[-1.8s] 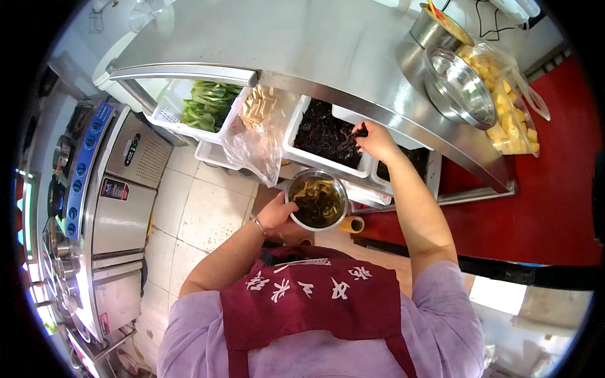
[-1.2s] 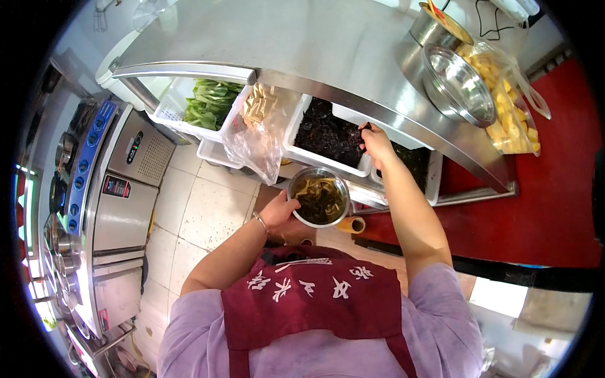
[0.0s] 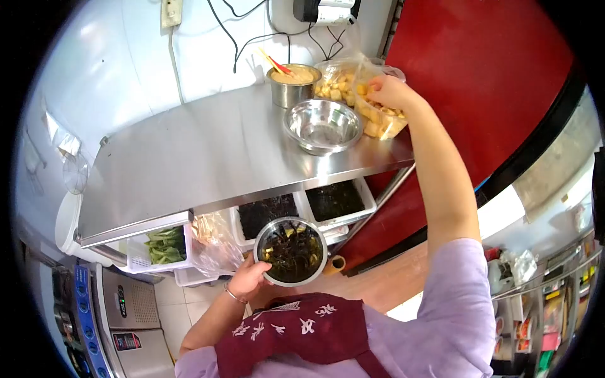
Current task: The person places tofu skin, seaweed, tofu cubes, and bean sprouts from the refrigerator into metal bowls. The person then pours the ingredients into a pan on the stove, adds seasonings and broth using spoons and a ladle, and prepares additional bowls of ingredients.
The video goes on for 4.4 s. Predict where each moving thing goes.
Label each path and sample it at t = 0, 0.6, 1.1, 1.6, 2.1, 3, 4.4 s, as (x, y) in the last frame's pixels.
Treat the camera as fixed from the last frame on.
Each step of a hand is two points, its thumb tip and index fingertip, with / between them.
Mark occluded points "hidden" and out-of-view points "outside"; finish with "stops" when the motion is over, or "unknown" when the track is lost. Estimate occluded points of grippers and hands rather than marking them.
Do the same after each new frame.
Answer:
steel bowl: (290, 251) (278, 249) (286, 246) (227, 149) (234, 133) stops
steel bowl: (322, 125) (322, 125) (322, 125) (320, 124) (327, 104) (279, 256) (307, 213)
handful of black fungus strips: (292, 242) (278, 240) (281, 227) (223, 139) (230, 124) stops
pair of fried tofu cubes: hidden (376, 75) (294, 247) (236, 150) (242, 132) stops
left hand: (268, 263)/(270, 249) (255, 263)/(257, 248) (246, 250)/(258, 238) (198, 157)/(205, 160) (193, 156)/(201, 153) (263, 272)/(258, 256) (300, 226)/(299, 222)
right hand: (372, 96)/(370, 83) (373, 80)/(375, 70) (326, 191)/(317, 168) (342, 147)/(340, 142) (359, 128)/(354, 122) (307, 163)/(310, 162) (318, 206)/(311, 200)

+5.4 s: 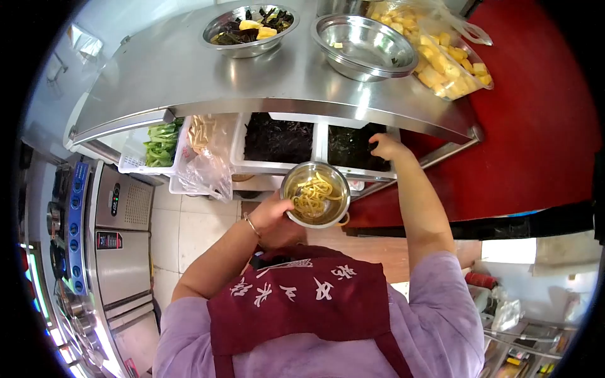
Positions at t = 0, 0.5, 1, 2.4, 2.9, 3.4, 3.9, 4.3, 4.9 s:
steel bowl: (315, 195) (312, 199) (327, 196) (348, 202) (344, 202) (338, 200) stops
handful of yellow tofu skin strips: (313, 195) (310, 200) (326, 197) (346, 205) hidden hidden hidden hidden hidden
handful of green shredded seaweed: hidden hidden (380, 141) (397, 159) (346, 200) (335, 200) (332, 200) (327, 204) (332, 201)
left hand: (293, 206)/(299, 187) (294, 210)/(300, 194) (307, 204)/(316, 189) (334, 208)/(342, 204) (330, 206)/(337, 198) (323, 208)/(330, 195) (321, 206)/(328, 195) (318, 207)/(323, 197) (320, 206)/(322, 196)
right hand: (371, 150)/(373, 139) (361, 151)/(361, 139) (387, 140)/(388, 133) (406, 162)/(407, 152) (362, 204)/(357, 191) (338, 203)/(337, 197) (342, 201)/(341, 193) (326, 178)/(325, 175) (342, 175)/(343, 177)

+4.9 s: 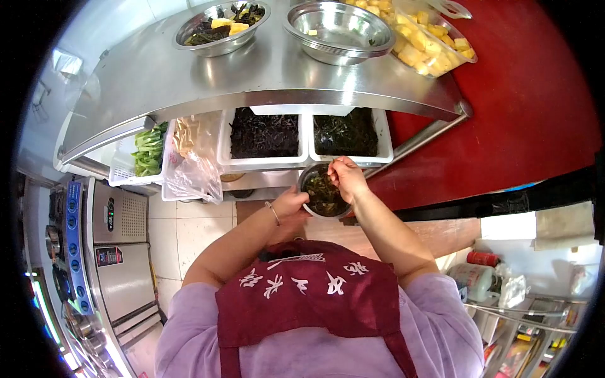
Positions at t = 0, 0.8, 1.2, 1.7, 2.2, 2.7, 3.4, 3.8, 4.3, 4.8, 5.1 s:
steel bowl: (325, 190) (328, 189) (326, 190) (280, 202) (256, 207) (267, 200) (267, 194) (273, 193) (297, 183) stops
handful of green shredded seaweed: (323, 191) (328, 190) (326, 190) (278, 201) (254, 208) (266, 201) (266, 195) (272, 195) (297, 194) (302, 200) (300, 199)
handful of black fungus strips: hidden hidden hidden hidden (261, 136) (277, 124) (291, 112) (266, 164) (299, 176) (305, 180) (305, 180)
left hand: (311, 197)/(313, 187) (313, 195)/(317, 188) (309, 198)/(316, 186) (259, 218)/(262, 195) (235, 224)/(238, 207) (245, 215)/(248, 201) (249, 210)/(253, 197) (255, 208)/(260, 196) (270, 203)/(278, 185) stops
right hand: (330, 164)/(331, 166) (347, 149)/(348, 147) (366, 127)/(362, 123) (276, 149)/(272, 132) (258, 138)/(256, 134) (266, 127)/(268, 121) (279, 114)/(280, 111) (268, 161)/(264, 152) (387, 79)/(374, 64) (437, 34)/(428, 28) (446, 29)/(438, 23)

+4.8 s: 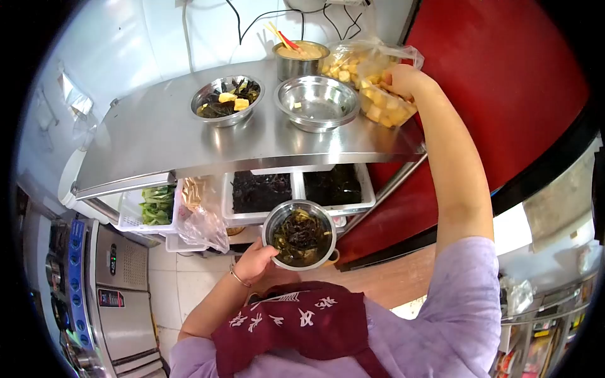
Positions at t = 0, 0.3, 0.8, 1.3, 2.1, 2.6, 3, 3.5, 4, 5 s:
steel bowl: (299, 234) (297, 233) (307, 227) (273, 235) (164, 137) (175, 118) stops
steel bowl: (317, 102) (317, 102) (317, 102) (317, 102) (316, 101) (313, 94) (253, 178) (273, 239) (262, 248) (296, 190)
handful of green shredded seaweed: (299, 245) (297, 243) (308, 241) (277, 252) (163, 146) (177, 124) (179, 118) stops
handful of black fungus strips: (300, 228) (300, 227) (309, 226) (273, 223) (171, 131) (183, 112) stops
pair of fried tofu cubes: hidden (395, 80) (301, 213) (257, 240) (151, 144) (164, 125) stops
left hand: (275, 250)/(281, 232) (275, 249)/(281, 232) (281, 240)/(289, 221) (241, 248)/(251, 232) (133, 145)/(140, 151) (145, 127)/(152, 129) (163, 197)/(208, 193) (254, 244)/(259, 237) (242, 255)/(244, 247) (281, 198)/(281, 197)
right hand: (395, 89)/(388, 85) (402, 82)/(395, 79) (316, 211)/(311, 197) (282, 230)/(285, 223) (311, 121)/(313, 119) (319, 107)/(319, 103) (297, 214)/(283, 209) (315, 167)/(316, 165) (287, 131)/(291, 128) (309, 175)/(306, 174)

